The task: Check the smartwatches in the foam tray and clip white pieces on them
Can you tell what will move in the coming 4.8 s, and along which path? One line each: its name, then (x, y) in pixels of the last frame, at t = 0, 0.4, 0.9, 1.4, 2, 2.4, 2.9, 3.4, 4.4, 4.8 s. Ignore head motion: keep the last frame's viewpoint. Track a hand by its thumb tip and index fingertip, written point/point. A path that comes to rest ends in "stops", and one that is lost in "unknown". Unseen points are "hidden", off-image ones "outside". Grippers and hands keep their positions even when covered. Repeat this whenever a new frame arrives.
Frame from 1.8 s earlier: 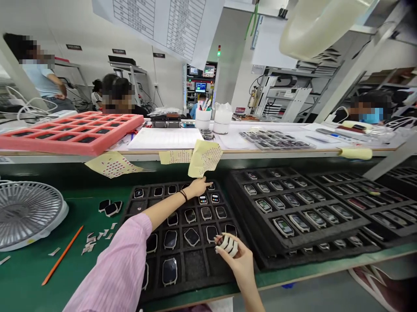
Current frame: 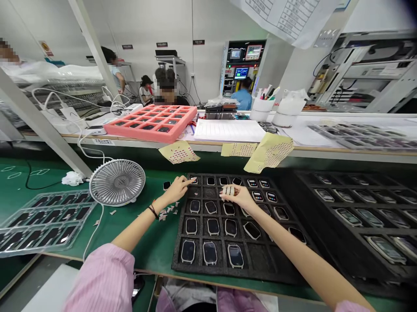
stack of silver smartwatches: (229, 191) (220, 190) (231, 188) (226, 193) hidden hidden hidden hidden hidden hidden
stack of silver smartwatches: hidden hidden hidden hidden hidden hidden (195, 205) (210, 202) (242, 201) (249, 204)
left hand: (186, 185)/(196, 178) (204, 192)/(209, 176) (227, 196)/(231, 182) (220, 194)/(220, 186) (206, 198)/(216, 192) (202, 200)/(203, 191) (196, 211)/(202, 202) (213, 206)/(213, 199) (242, 209)/(245, 201) (247, 213)/(251, 204)
right hand: (221, 196)/(223, 189) (215, 191)/(214, 187) (235, 178)/(228, 185) (232, 188)/(227, 184) (221, 201)/(217, 189) (219, 207)/(216, 194) (220, 238)/(214, 220) (227, 254)/(219, 234) (229, 257)/(222, 238) (252, 243)/(243, 231)

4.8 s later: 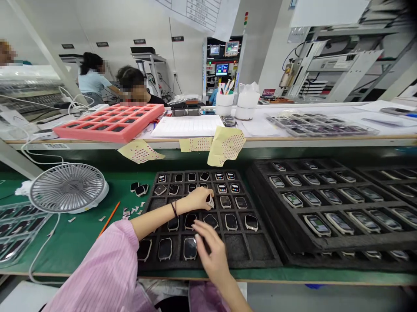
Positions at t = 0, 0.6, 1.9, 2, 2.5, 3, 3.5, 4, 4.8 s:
stack of silver smartwatches: (210, 200) (160, 232) (150, 229) (150, 230) (150, 238) (149, 243) (163, 231) (163, 226) (152, 232)
small white clip: hidden hidden hidden hidden hidden hidden (137, 209) (149, 222) hidden
left hand: (207, 209)/(212, 200) (159, 238)/(165, 212) (134, 240)/(137, 241) (133, 242)/(137, 243) (135, 253)/(139, 249) (141, 233)/(139, 227) (138, 212)/(140, 213) (141, 228)/(153, 225) (137, 243)/(143, 248)
right hand: (199, 238)/(193, 228) (158, 230)/(161, 216) (155, 218)/(144, 221) (155, 219)/(144, 222) (150, 228)/(142, 233) (148, 233)/(147, 224) (161, 221)/(161, 212) (163, 216)/(157, 211) (155, 222)/(146, 231)

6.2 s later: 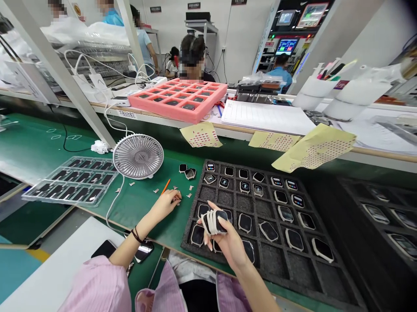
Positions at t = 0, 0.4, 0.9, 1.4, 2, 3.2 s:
stack of silver smartwatches: (214, 222) (218, 219) (228, 223) (233, 220) (225, 217) (232, 218)
small white clip: (178, 200) (189, 196) (221, 208) (226, 208) hidden hidden
small white clip: hidden hidden hidden hidden (176, 193) (228, 205)
left hand: (178, 200)/(181, 201) (188, 197)/(188, 198) (218, 211)/(220, 212) (219, 221)/(229, 210) (179, 198)/(180, 193) (226, 211)/(230, 208)
right hand: (217, 216)/(209, 201) (222, 213)/(218, 197) (228, 223)/(239, 204) (229, 225)/(246, 204) (222, 219)/(232, 199) (231, 222)/(245, 204)

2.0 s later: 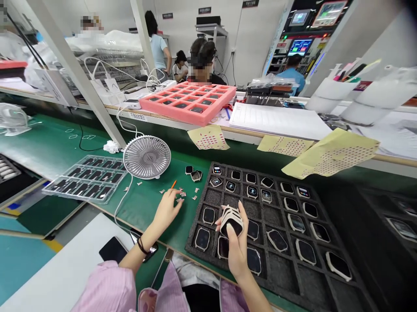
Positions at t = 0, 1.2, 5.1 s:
small white clip: (182, 194) (234, 210) hidden
left hand: (184, 199)/(186, 194) (233, 216)/(237, 213) unknown
right hand: (228, 224)/(239, 203) (237, 227)/(253, 210) unknown

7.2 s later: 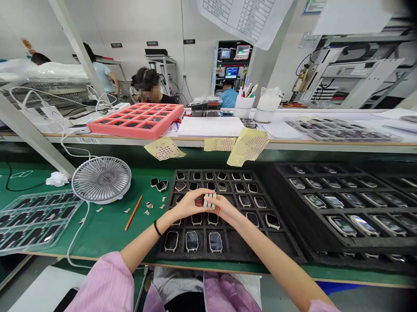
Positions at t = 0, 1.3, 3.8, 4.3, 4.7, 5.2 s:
stack of silver smartwatches: hidden hidden (274, 219) (261, 216) (260, 220) (230, 214)
left hand: (211, 209)/(214, 193) (193, 198)/(194, 188) (272, 224)/(280, 218) (258, 221)/(264, 215) (256, 222)/(262, 217) (226, 221)/(237, 213)
right hand: (205, 197)/(201, 198) (207, 211)/(208, 199) unknown

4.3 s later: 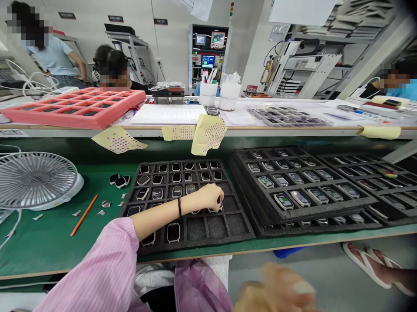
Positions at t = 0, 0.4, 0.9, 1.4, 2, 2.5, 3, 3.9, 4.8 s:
stack of silver smartwatches: (219, 203) (219, 207) (183, 206) (157, 215) (152, 211) (149, 210) (144, 220) (145, 210) (145, 213)
small white clip: hidden hidden hidden hidden (102, 208) (136, 208) (134, 211) hidden hidden
small white clip: hidden hidden hidden hidden hidden hidden hidden (109, 199) (132, 208)
left hand: (216, 208)/(222, 202) (215, 209)/(220, 204) (178, 213)/(190, 204) (117, 203)/(123, 199) (101, 203)/(107, 206) (134, 206)/(139, 211) (130, 211)/(142, 212) (105, 202)/(108, 204) (132, 208)/(136, 208)

